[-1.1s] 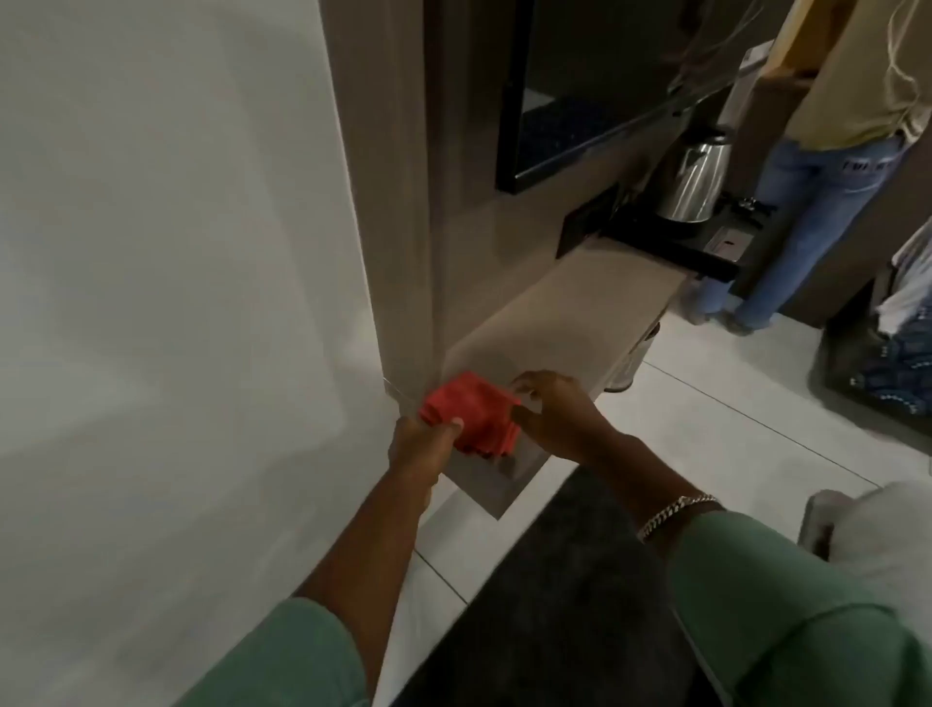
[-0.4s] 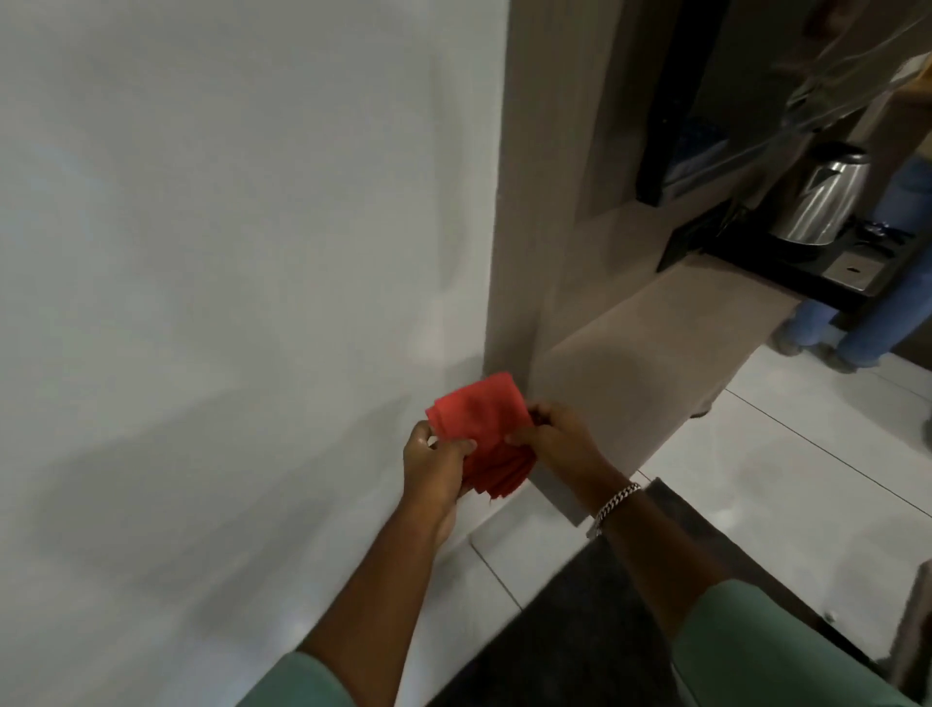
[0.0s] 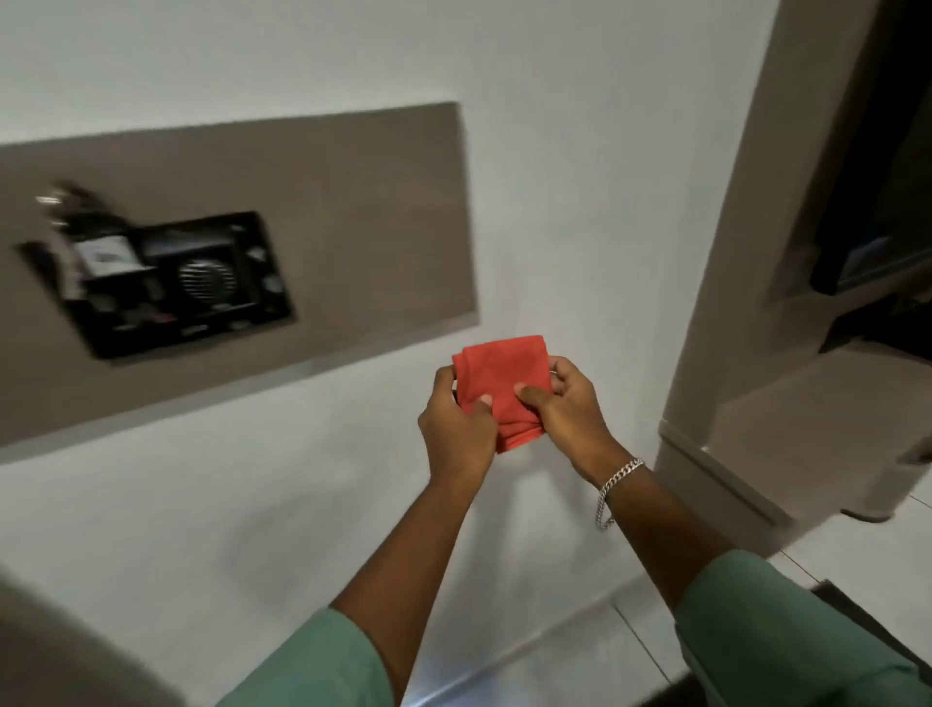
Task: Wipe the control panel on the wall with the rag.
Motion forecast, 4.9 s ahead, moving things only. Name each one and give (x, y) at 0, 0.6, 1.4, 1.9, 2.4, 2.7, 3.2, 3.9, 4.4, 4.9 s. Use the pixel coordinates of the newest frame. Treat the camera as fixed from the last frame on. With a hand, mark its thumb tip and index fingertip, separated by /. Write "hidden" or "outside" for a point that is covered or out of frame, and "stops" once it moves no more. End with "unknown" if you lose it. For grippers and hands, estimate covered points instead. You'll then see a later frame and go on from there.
red folded rag: (502, 389) (249, 286) (225, 266) (191, 267) (205, 275) (218, 266) (229, 310) (244, 318) (201, 276) (210, 278)
left hand: (471, 393)/(460, 369) (25, 294)/outside (24, 283)/outside (25, 282)/outside (31, 284)/outside stops
right hand: (510, 389)/(513, 370) (274, 278)/(286, 222) (194, 297)/(207, 217) (160, 293)/(165, 218) (178, 300)/(186, 233) (195, 275)/(209, 209) (201, 326)/(221, 266) (227, 320)/(265, 275) (188, 289)/(152, 238) (180, 284)/(174, 238)

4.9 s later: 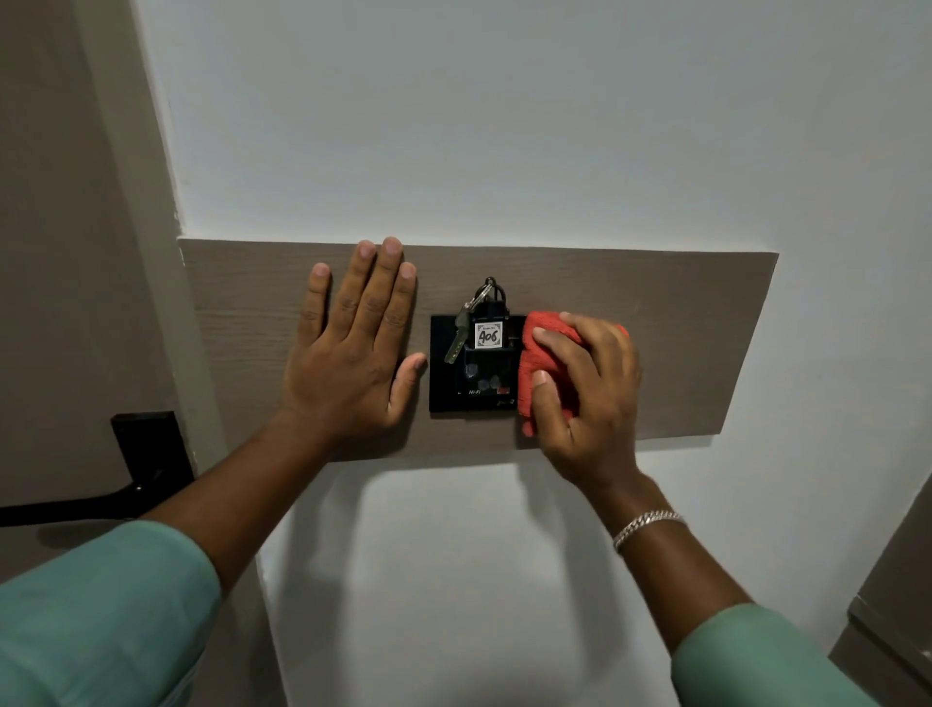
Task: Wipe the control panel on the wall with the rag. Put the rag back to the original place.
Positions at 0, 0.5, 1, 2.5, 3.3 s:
red folded rag: (561, 367) (523, 389) (490, 384) (796, 561) outside
left hand: (418, 345)/(400, 258) (419, 344)/(399, 258) (409, 342)/(398, 257) (791, 527)/(781, 520) outside
right hand: (537, 368)/(538, 329) (482, 391)/(533, 342) (450, 397)/(485, 345) (827, 545)/(823, 526) outside

